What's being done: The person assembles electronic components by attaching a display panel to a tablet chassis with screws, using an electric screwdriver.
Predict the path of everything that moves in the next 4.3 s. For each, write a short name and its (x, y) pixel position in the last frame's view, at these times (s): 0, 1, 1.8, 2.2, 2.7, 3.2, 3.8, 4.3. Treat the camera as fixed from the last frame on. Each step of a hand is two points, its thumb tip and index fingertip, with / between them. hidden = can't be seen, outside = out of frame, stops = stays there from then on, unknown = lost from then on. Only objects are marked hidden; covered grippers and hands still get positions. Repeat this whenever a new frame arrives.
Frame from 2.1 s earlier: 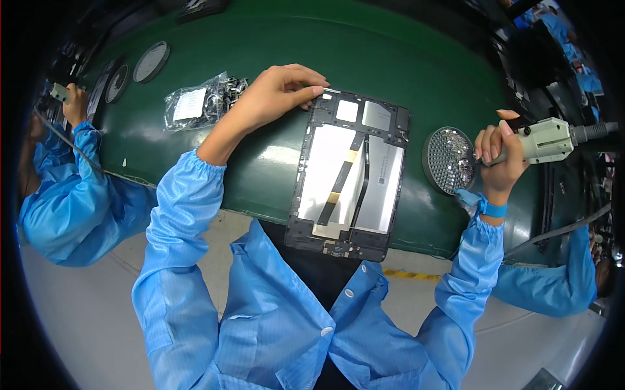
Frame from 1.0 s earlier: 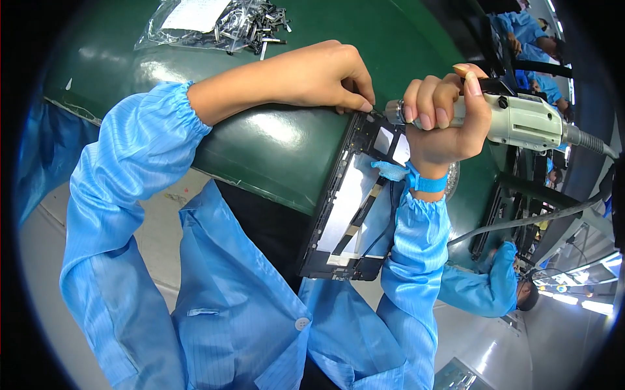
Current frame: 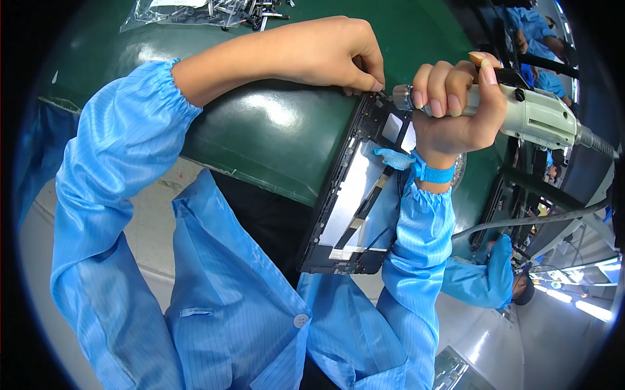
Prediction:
pale green electric screwdriver: (522, 114) (516, 107) (518, 94) (513, 87) (513, 78) (544, 133) (541, 189) (526, 192)
open tablet chassis: (361, 187) (364, 186) (364, 186) (363, 187) (364, 188) (387, 200) (424, 131) (458, 4)
left hand: (376, 89)/(377, 84) (383, 85)/(375, 81) (387, 86)/(380, 83) (383, 84)/(379, 81) (367, 84)/(364, 81) (349, 197)/(364, 140) (330, 173)/(361, 116) outside
right hand: (497, 77)/(467, 50) (491, 74)/(460, 47) (492, 56)/(444, 41) (484, 45)/(441, 52) (451, 25)/(444, 54) (544, 109)/(510, 79) (533, 166)/(526, 148) (515, 170)/(511, 164)

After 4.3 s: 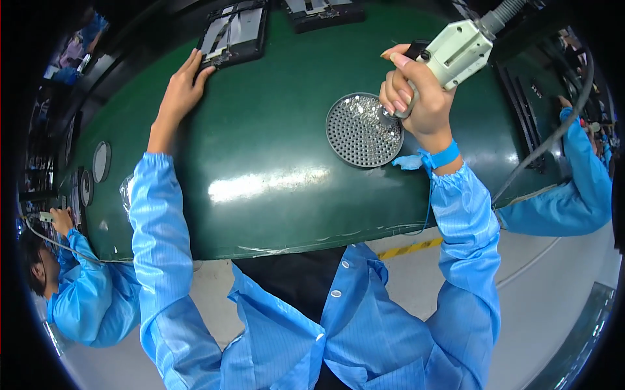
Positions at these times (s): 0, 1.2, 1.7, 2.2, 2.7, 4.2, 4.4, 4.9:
pale green electric screwdriver: (451, 57) (436, 56) (437, 62) (427, 52) (431, 44) (452, 54) stops
open tablet chassis: (234, 31) (174, 58) stops
open tablet chassis: (324, 12) (324, 12) (324, 12) (324, 12) (262, 16) (271, 194) stops
left hand: (214, 68)/(203, 50) (241, 109)/(233, 112) (244, 110)/(238, 110) (234, 101)/(233, 95) (263, 13)/(239, 26) (164, 184)/(157, 183) (177, 176)/(165, 179) (176, 170)/(169, 166)
right hand: (400, 58)/(390, 59) (384, 62)/(370, 64) (388, 66)/(369, 65) (373, 60)/(356, 49) (377, 53)/(357, 41) (410, 54)/(382, 36) stops

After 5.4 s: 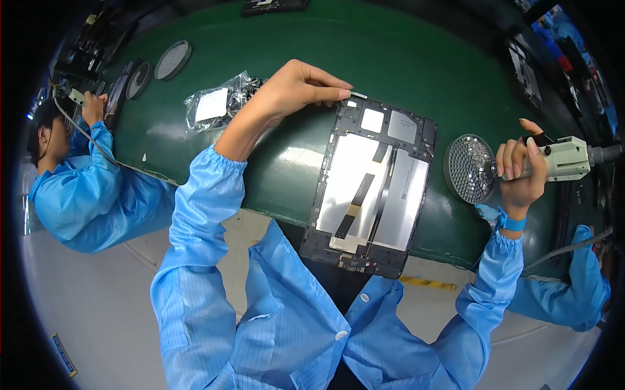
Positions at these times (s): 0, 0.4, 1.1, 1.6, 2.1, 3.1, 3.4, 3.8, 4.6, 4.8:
pale green electric screwdriver: (561, 160) (561, 160) (498, 84) (437, 56) (432, 58) (411, 51) (411, 50) (419, 46) (539, 76) (552, 116)
open tablet chassis: (372, 185) (373, 185) (380, 209) (368, 206) (364, 202) (348, 199) (344, 199) (355, 201) (368, 168) (366, 56)
small metal bracket: (357, 95) (358, 94) (368, 123) hidden hidden hidden hidden hidden hidden hidden
left hand: (345, 94)/(346, 89) (346, 94)/(346, 91) (357, 121)/(360, 121) (361, 120)/(370, 119) (362, 121)/(369, 122) (361, 116)/(370, 122) (363, 116)/(369, 124) (362, 118)/(367, 121) (358, 247)/(331, 184) (347, 114)/(321, 68)
right hand: (535, 143)/(520, 115) (536, 143)/(521, 113) (449, 74)/(414, 75) (403, 48)/(372, 50) (409, 49)/(376, 50) (381, 39)/(355, 51) (396, 40)/(386, 74) (374, 37)/(368, 67) (498, 50)/(469, 39) (525, 92)/(515, 87)

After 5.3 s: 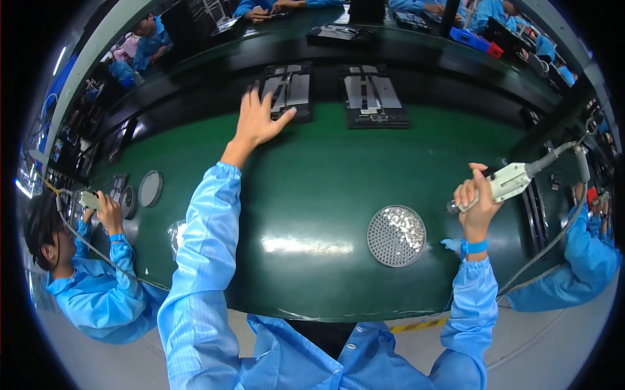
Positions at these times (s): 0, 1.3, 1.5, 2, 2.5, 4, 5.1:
pale green electric screwdriver: (505, 183) (488, 190) (484, 191) (475, 193) (472, 198) (465, 203) (462, 203)
open tablet chassis: (287, 93) (211, 198) (211, 198) (211, 198) (211, 198) hidden hidden
open tablet chassis: (373, 96) (309, 261) (309, 265) (309, 265) (309, 265) (314, 269) (314, 268)
small metal bracket: hidden hidden hidden (207, 231) (246, 190) (271, 200) (270, 199)
left hand: (294, 112)/(275, 91) (278, 293)/(265, 276) (224, 241)/(217, 238) (204, 234)/(203, 228) (246, 199)/(245, 192) (264, 209)/(267, 199) (261, 207)/(266, 200)
right hand: (478, 172)/(472, 167) (453, 182)/(439, 169) (451, 183)/(438, 169) (441, 190)/(429, 173) (437, 196)/(426, 181) (429, 201)/(413, 187) (426, 198)/(409, 188)

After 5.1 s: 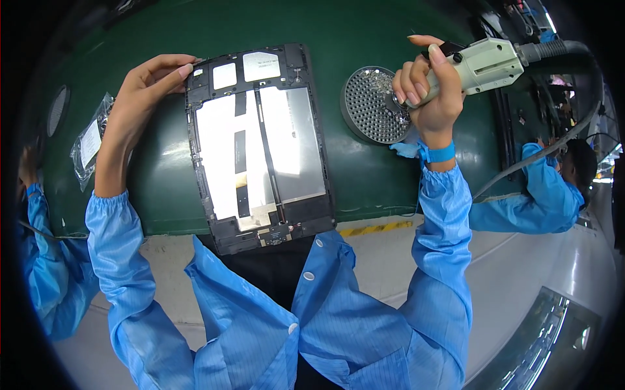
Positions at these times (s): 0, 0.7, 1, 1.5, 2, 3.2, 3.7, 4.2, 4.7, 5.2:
pale green electric screwdriver: (480, 67) (472, 21) outside outside outside outside outside outside (500, 58) (496, 73)
open tablet chassis: (258, 148) (282, 164) (284, 168) (287, 171) (287, 173) (286, 171) (292, 172) (309, 167) outside outside
small metal bracket: (199, 60) (228, 81) (233, 81) hidden hidden hidden hidden hidden hidden hidden
left hand: (186, 69)/(193, 65) (211, 85)/(220, 80) (217, 86)/(227, 81) (223, 84)/(232, 80) (220, 86)/(231, 80) (220, 84)/(234, 81) (226, 85)/(236, 82) (298, 278)/(273, 227) (257, 52)/(245, 17) outside
right hand: (436, 51)/(409, 39) (413, 5)/outside outside outside/(194, 6) outside/(203, 2) outside/(195, 18) outside/(179, 12) outside (461, 39)/(446, 24) (457, 55)/(443, 42)

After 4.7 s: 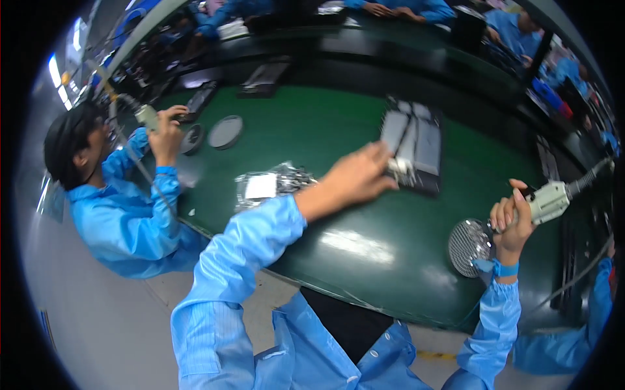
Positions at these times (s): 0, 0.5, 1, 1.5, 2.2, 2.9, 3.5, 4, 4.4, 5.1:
pale green electric screwdriver: (545, 203) (543, 215) (540, 212) (542, 212) (542, 217) (541, 216) (538, 221) (532, 219) (530, 220) (526, 217)
open tablet chassis: (411, 144) (418, 97) hidden hidden hidden hidden hidden hidden hidden hidden
left hand: (394, 185)/(391, 156) (421, 138)/(419, 122) (465, 242)/(463, 236) (461, 243)/(462, 238) (455, 254)/(466, 243) (451, 261)/(463, 248) (444, 262)/(456, 251) (410, 217)/(408, 212) stops
right hand: (520, 192)/(512, 180) (518, 205)/(511, 194) (511, 204)/(498, 193) (513, 206)/(503, 192) (512, 210)/(504, 195) (512, 210)/(502, 193) (505, 216)/(494, 201) (503, 216)/(489, 202) (505, 216)/(491, 201) (499, 213)/(483, 199)

